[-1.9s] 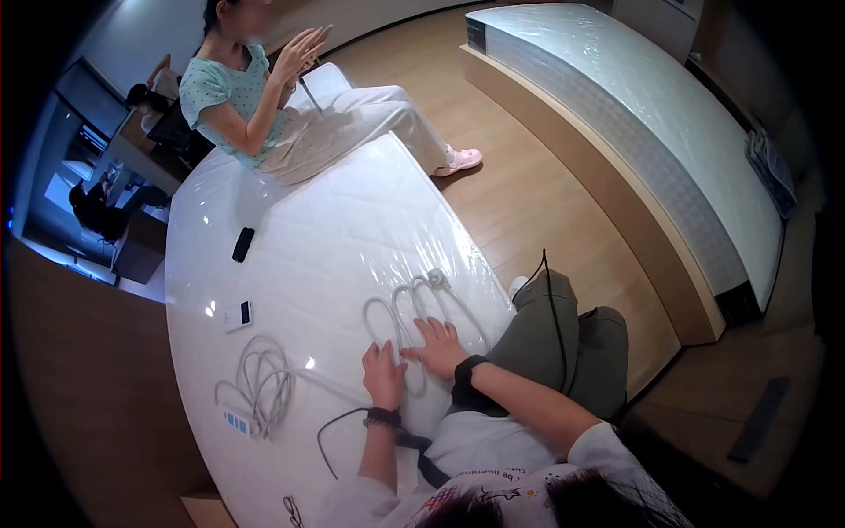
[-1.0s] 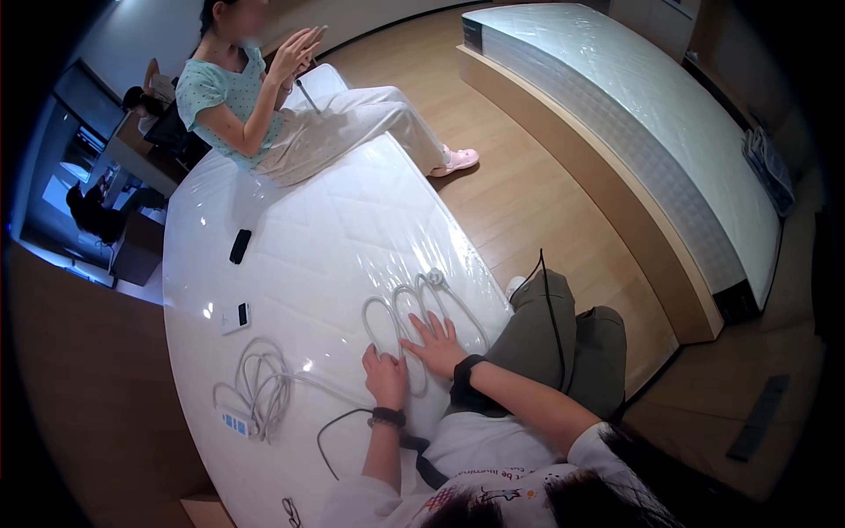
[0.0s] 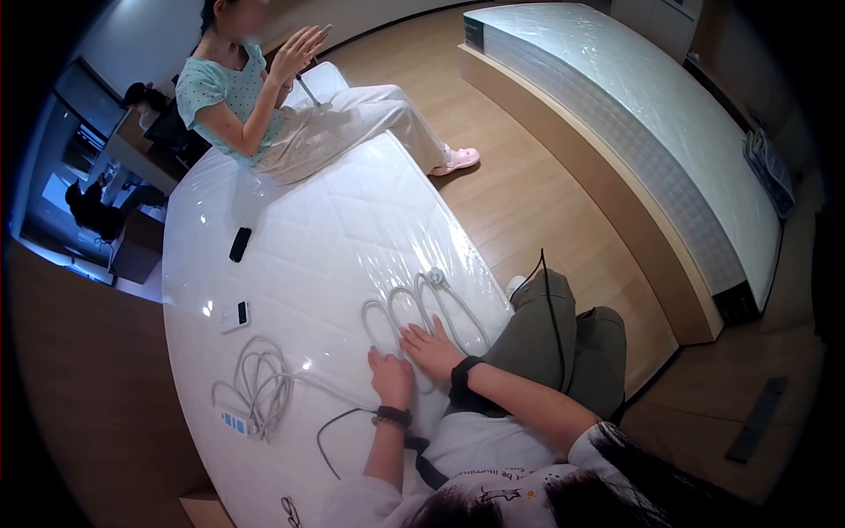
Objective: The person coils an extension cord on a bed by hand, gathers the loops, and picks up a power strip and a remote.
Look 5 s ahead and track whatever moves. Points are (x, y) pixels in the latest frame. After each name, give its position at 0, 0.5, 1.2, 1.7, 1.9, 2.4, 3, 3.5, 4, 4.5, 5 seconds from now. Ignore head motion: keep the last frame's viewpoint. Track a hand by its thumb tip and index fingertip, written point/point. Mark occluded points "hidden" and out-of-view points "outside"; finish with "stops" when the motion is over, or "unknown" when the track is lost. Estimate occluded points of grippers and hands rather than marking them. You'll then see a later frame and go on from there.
white extension cord with power strip: (395, 327) (395, 326) (371, 351) (371, 353) (374, 328) (368, 343) (373, 346) (371, 339) stops
left hand: (402, 362)/(391, 362) (408, 375)/(391, 365) (334, 382)/(308, 370) (348, 371)/(327, 347) (374, 352)/(367, 322) (355, 356)/(351, 345) (380, 366)/(360, 351) (380, 352)/(361, 336) (369, 337)/(365, 324) (387, 354)/(377, 340) (414, 385)/(376, 356)

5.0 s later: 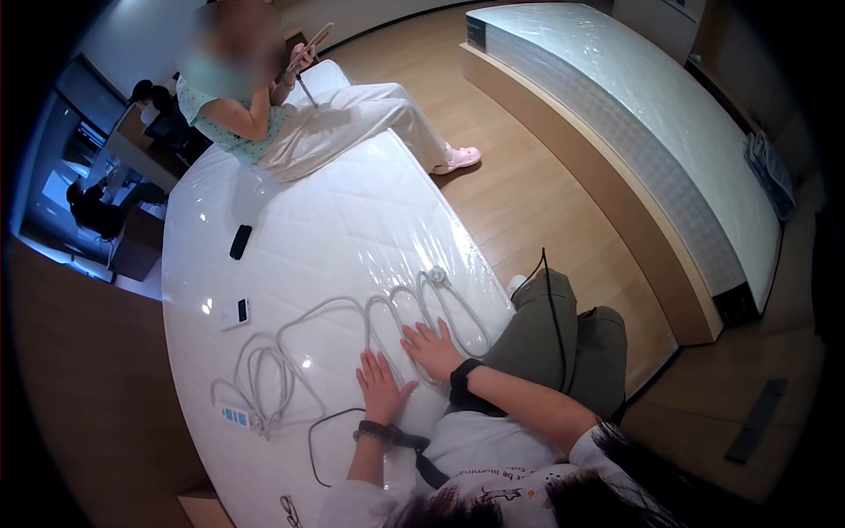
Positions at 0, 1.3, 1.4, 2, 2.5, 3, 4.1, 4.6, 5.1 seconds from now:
left hand: (415, 384)/(377, 354) (434, 354)/(389, 338) (438, 354)/(390, 338) (453, 339)/(404, 325) (441, 343)/(392, 330) (437, 353)/(395, 330) (421, 353)/(416, 328) (424, 352)/(416, 327) (359, 336)/(352, 318)
right hand: (418, 356)/(404, 340) (436, 328)/(445, 302) (440, 325)/(449, 302) (461, 302)/(457, 286) (440, 329)/(436, 301) (432, 340)/(434, 303) (432, 338)/(419, 315) (429, 344)/(415, 316) (438, 339)/(415, 318)

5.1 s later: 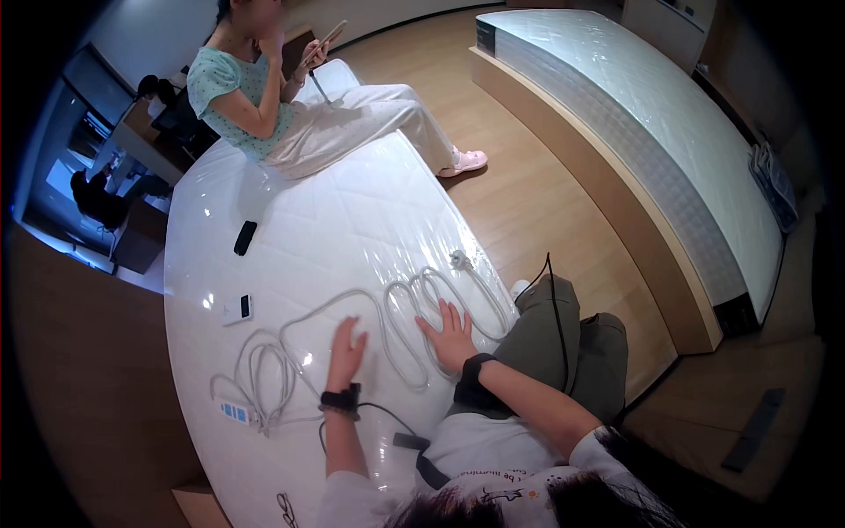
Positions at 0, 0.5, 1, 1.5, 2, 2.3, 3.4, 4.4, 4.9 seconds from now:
left hand: (362, 335)/(356, 317) (335, 325)/(325, 314) (350, 337)/(344, 337) (385, 338)/(372, 331) (380, 383)/(351, 364) (374, 377)/(349, 356) (418, 380)/(370, 362) (412, 384)/(373, 357) (415, 383)/(377, 356)
right hand: (442, 340)/(419, 319) (442, 340)/(419, 318) (407, 359)/(422, 318) stops

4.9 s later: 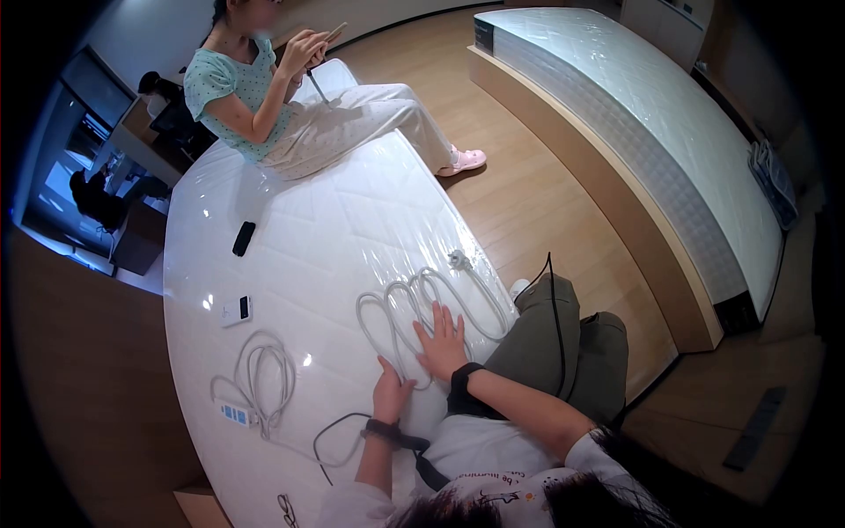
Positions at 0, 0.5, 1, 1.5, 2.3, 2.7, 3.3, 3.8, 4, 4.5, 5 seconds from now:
left hand: (414, 384)/(376, 357) (401, 388)/(382, 381) (360, 410)/(329, 406) (382, 420)/(366, 423) (358, 388)/(344, 385) (367, 386)/(354, 381) (323, 370)/(290, 368) (278, 377)/(266, 380) (280, 367)/(261, 360) (342, 314)/(330, 295) (388, 366)/(360, 353)
right hand: (419, 356)/(418, 322) (407, 375)/(390, 363) (410, 373)/(391, 363) unknown

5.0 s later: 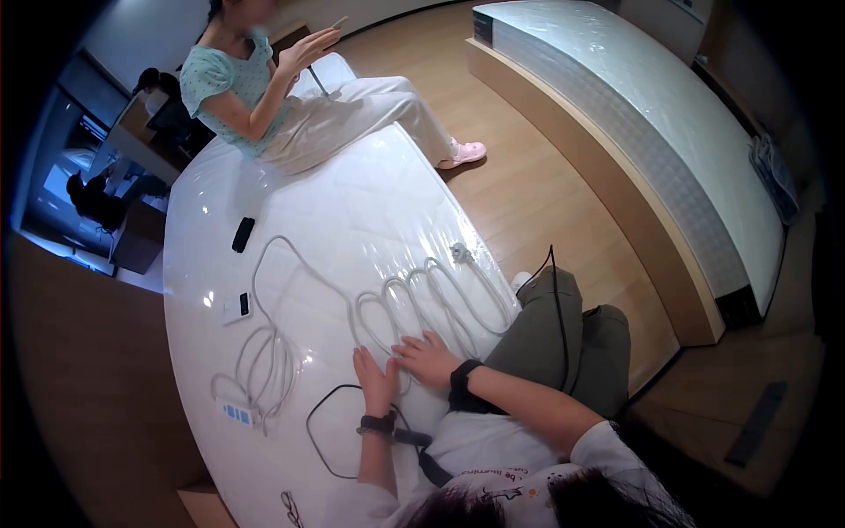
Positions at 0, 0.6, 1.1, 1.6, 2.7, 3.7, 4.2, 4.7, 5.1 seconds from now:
left hand: (390, 361)/(361, 348) (398, 338)/(364, 331) (395, 340)/(380, 331) (325, 300)/(334, 271) (347, 293)/(340, 291) (382, 305)/(374, 306) (364, 343)/(363, 336) (387, 349)/(389, 352) (412, 355)/(409, 361)
right hand: (412, 369)/(398, 360) (416, 361)/(403, 354) (417, 369)/(401, 360) (414, 371)/(395, 367) (415, 373)/(398, 371) (438, 334)/(427, 325) (433, 337)/(420, 326) stops

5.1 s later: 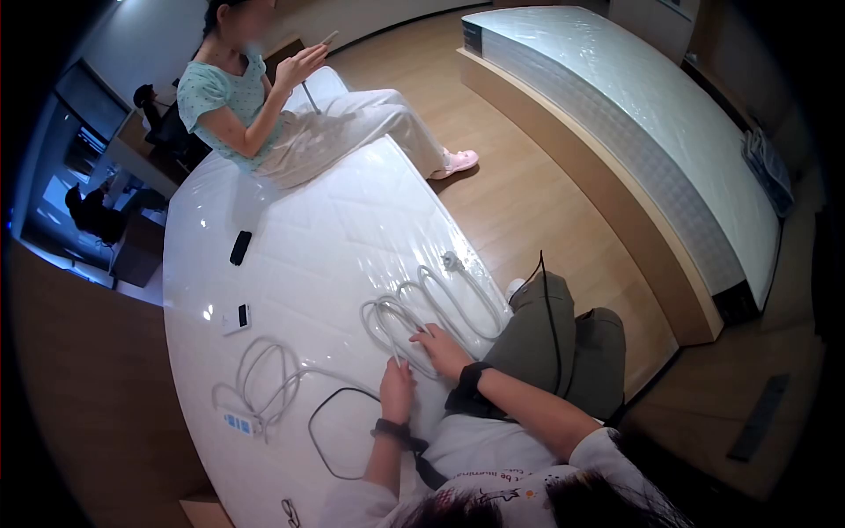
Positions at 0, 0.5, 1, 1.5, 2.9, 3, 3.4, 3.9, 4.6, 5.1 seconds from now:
white extension cord with power strip: (385, 330) (384, 330) (385, 329) (389, 328) (390, 330) (390, 331) (388, 330) (406, 314) (412, 315) (393, 335)
left hand: (406, 362)/(403, 368) (396, 370)/(385, 368) (408, 356)/(388, 347) (409, 355)/(384, 340) (346, 376)/(332, 370) (345, 369)/(330, 360) (364, 333)/(342, 319) (407, 307)/(394, 302) (410, 322)/(407, 316) (433, 367)/(402, 349)
right hand: (430, 347)/(415, 339) (431, 347)/(412, 338) (422, 346)/(411, 329) (430, 343)/(422, 328) (414, 370)/(412, 338) (416, 372)/(413, 340) (419, 370)/(409, 342) (424, 334)/(422, 328) (420, 355)/(423, 328) (434, 336)/(432, 319)

